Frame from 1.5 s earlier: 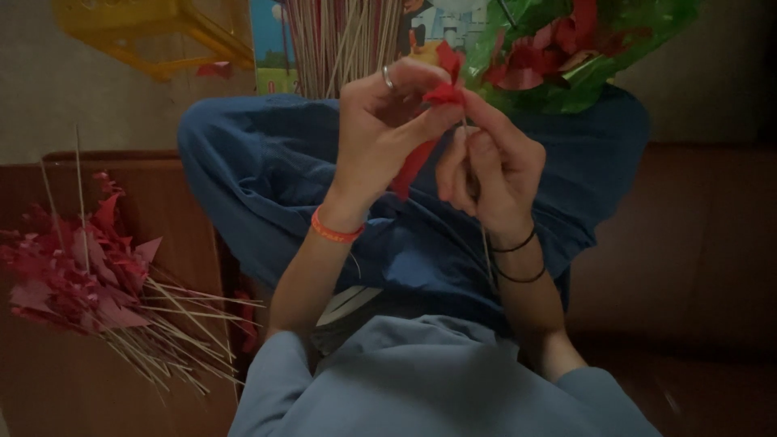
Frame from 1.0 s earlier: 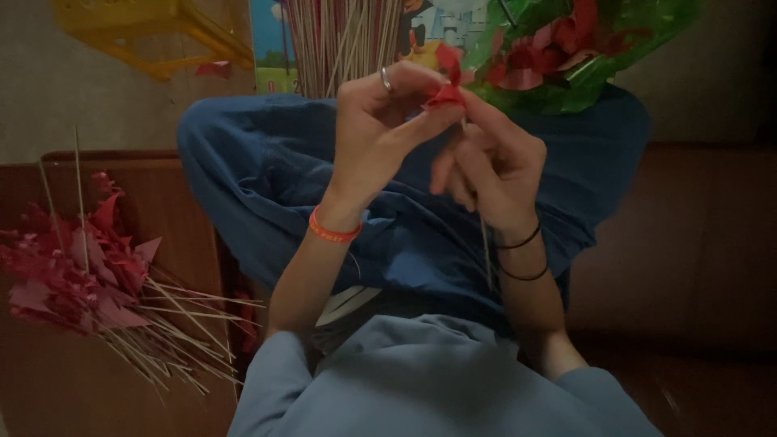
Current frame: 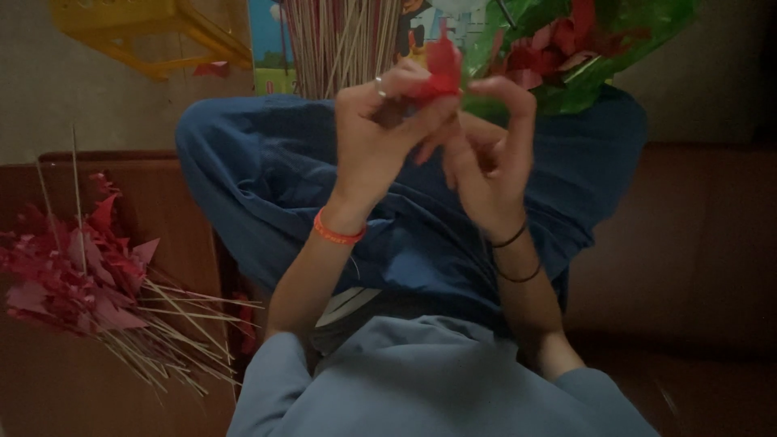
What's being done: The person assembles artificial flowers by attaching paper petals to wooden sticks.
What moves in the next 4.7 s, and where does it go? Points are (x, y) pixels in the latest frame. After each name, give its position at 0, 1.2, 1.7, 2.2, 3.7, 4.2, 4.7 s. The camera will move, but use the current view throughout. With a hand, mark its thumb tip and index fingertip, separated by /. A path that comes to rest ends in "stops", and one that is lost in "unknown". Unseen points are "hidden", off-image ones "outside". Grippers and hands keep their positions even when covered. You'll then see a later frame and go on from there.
red cut paper strip: (442, 75) (451, 73) (449, 68) (455, 75) (421, 59) (435, 74) (429, 61)
thin wooden stick: (470, 176) (469, 164) (469, 164) (473, 170) (462, 149) (469, 165) (466, 157)
left hand: (445, 110)/(447, 92) (440, 101)/(448, 91) (447, 101)/(450, 86) (452, 108)/(455, 92) (428, 101)/(432, 66) (434, 103)/(445, 94) (433, 94)/(437, 78)
right hand: (454, 134)/(478, 85) (468, 122)/(457, 108) (462, 125)/(465, 101) (468, 123)/(445, 112) (452, 131)/(442, 117) (466, 125)/(439, 137) (449, 123)/(448, 107)

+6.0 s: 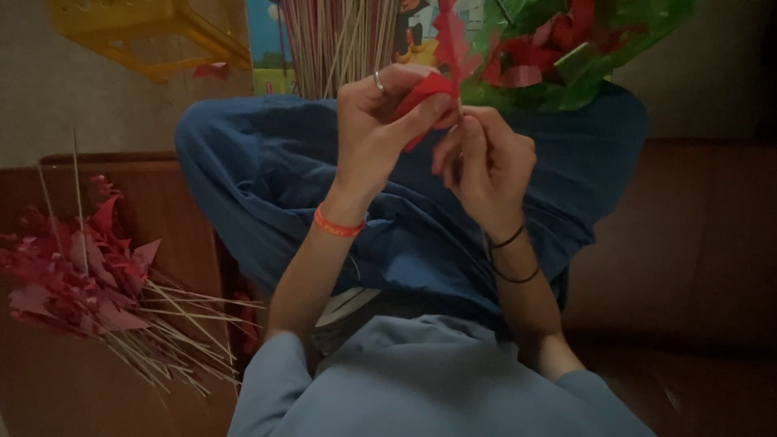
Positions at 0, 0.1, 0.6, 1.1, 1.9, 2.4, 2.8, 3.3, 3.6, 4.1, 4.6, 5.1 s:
red cut paper strip: (442, 83) (442, 83) (436, 83) (421, 58) (445, 64) (453, 68) (433, 55) (439, 74) (426, 74) (437, 74) (437, 72) (449, 74)
thin wooden stick: (471, 164) (471, 164) (468, 164) (467, 158) (470, 159) (468, 158) (469, 152) (462, 147) (445, 153) (442, 161) (445, 165) (445, 171)
left hand: (437, 100)/(441, 82) (439, 99)/(444, 77) (440, 98)/(441, 84) (432, 94)/(430, 76) (441, 96)/(439, 75) (445, 111)/(450, 93) (437, 101)/(438, 83) (445, 97)/(449, 83) (439, 94)/(439, 76) (443, 98)/(447, 84) (444, 99)/(445, 79) (451, 107)/(453, 87)
right hand: (466, 116)/(442, 113) (467, 116)/(443, 113) (464, 117)/(436, 120) (455, 118)/(449, 108) (468, 111)/(452, 97) (458, 117)/(448, 106) (448, 124)/(448, 101) (452, 111)/(452, 86) (437, 120)/(462, 90) (446, 122)/(478, 84) (445, 122)/(475, 69) (451, 122)/(478, 76)

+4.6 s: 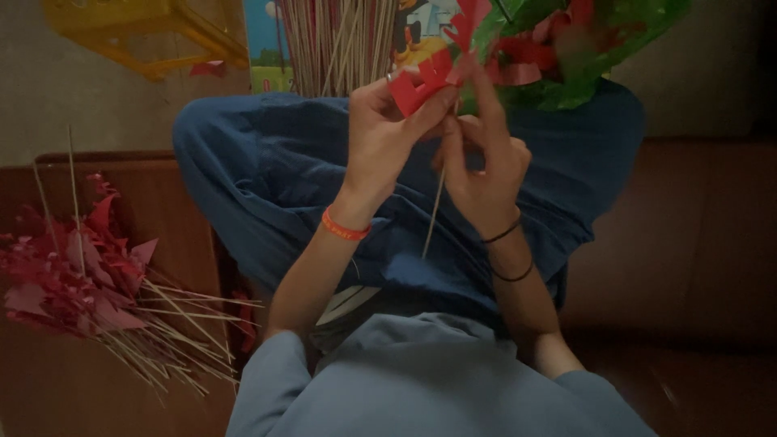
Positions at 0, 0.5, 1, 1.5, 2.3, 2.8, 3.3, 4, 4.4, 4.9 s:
thin wooden stick: (444, 164) (444, 170) (446, 172) (446, 173) (445, 176) (456, 152) stops
right hand: (445, 121)/(475, 68) (451, 121)/(478, 75) (451, 121)/(482, 77) (448, 117)/(479, 70) (450, 116)/(476, 66) (443, 126)/(458, 111) (456, 123)/(456, 117) (466, 118)/(449, 109) (450, 119)/(465, 88) (454, 120)/(470, 74)

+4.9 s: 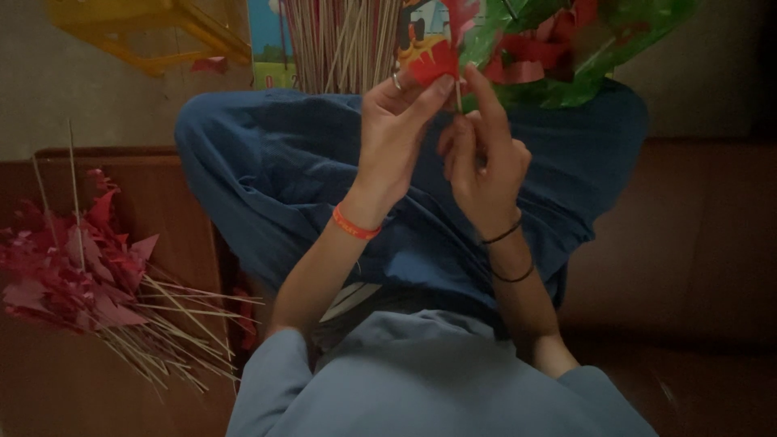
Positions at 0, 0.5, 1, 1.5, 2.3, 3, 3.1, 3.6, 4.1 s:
red cut paper strip: (444, 56) (448, 58) (454, 54) (463, 58) (465, 63) (467, 59) (461, 53) (452, 56) (465, 60)
thin wooden stick: (461, 146) (463, 151) (471, 145) (471, 148) (469, 152) (473, 161) (470, 164) (459, 169) (463, 167)
left hand: (441, 88)/(448, 68) (447, 96)/(455, 72) (435, 85)/(447, 71) (450, 93)/(457, 82) (452, 95)/(459, 82) (423, 84)/(455, 77) (440, 92)/(454, 77) (442, 92)/(444, 79) (454, 109)/(452, 83)
right hand: (457, 118)/(474, 71) (466, 117)/(481, 64) (463, 116)/(481, 76) (465, 117)/(497, 74) (476, 120)/(484, 71) (484, 119)/(477, 74) (480, 121)/(470, 71) (457, 128)/(459, 77) (471, 91)/(472, 82)

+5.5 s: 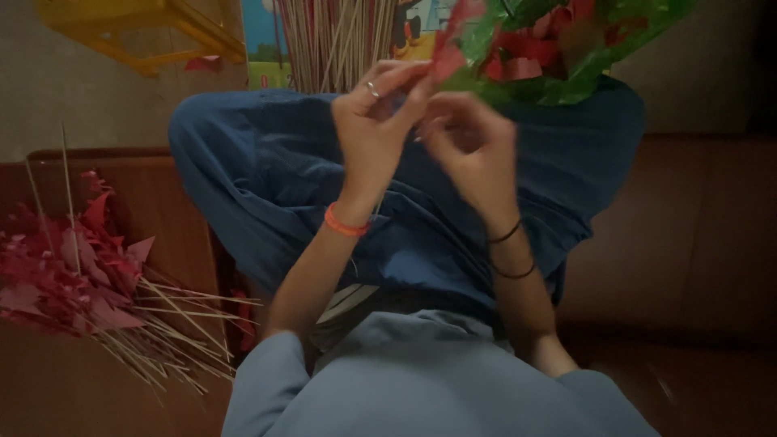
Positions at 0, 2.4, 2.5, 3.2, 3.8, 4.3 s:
red cut paper strip: (449, 49) outside outside outside outside outside
thin wooden stick: (407, 140) (357, 94) (356, 95) (360, 99) (365, 89) (369, 96)
left hand: (423, 87)/(426, 64) (364, 11)/outside (363, 8)/outside (364, 14)/outside (360, 6)/outside (355, 3)/outside

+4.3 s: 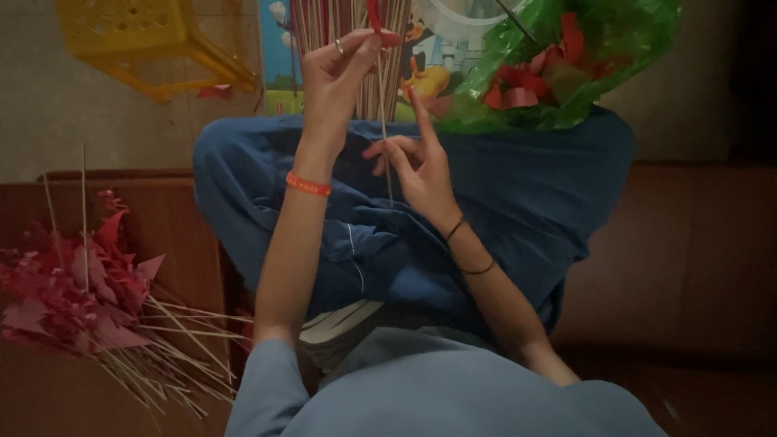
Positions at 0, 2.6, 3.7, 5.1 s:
thin wooden stick: (384, 121) (156, 327) hidden hidden
left hand: (373, 43)/(383, 32) (105, 184)/(106, 189) (369, 39)/(362, 28) (485, 72)/(484, 59)
right hand: (389, 144)/(416, 89) (410, 158)/(408, 156) (524, 84)/(526, 74) (603, 55)/(652, 26)

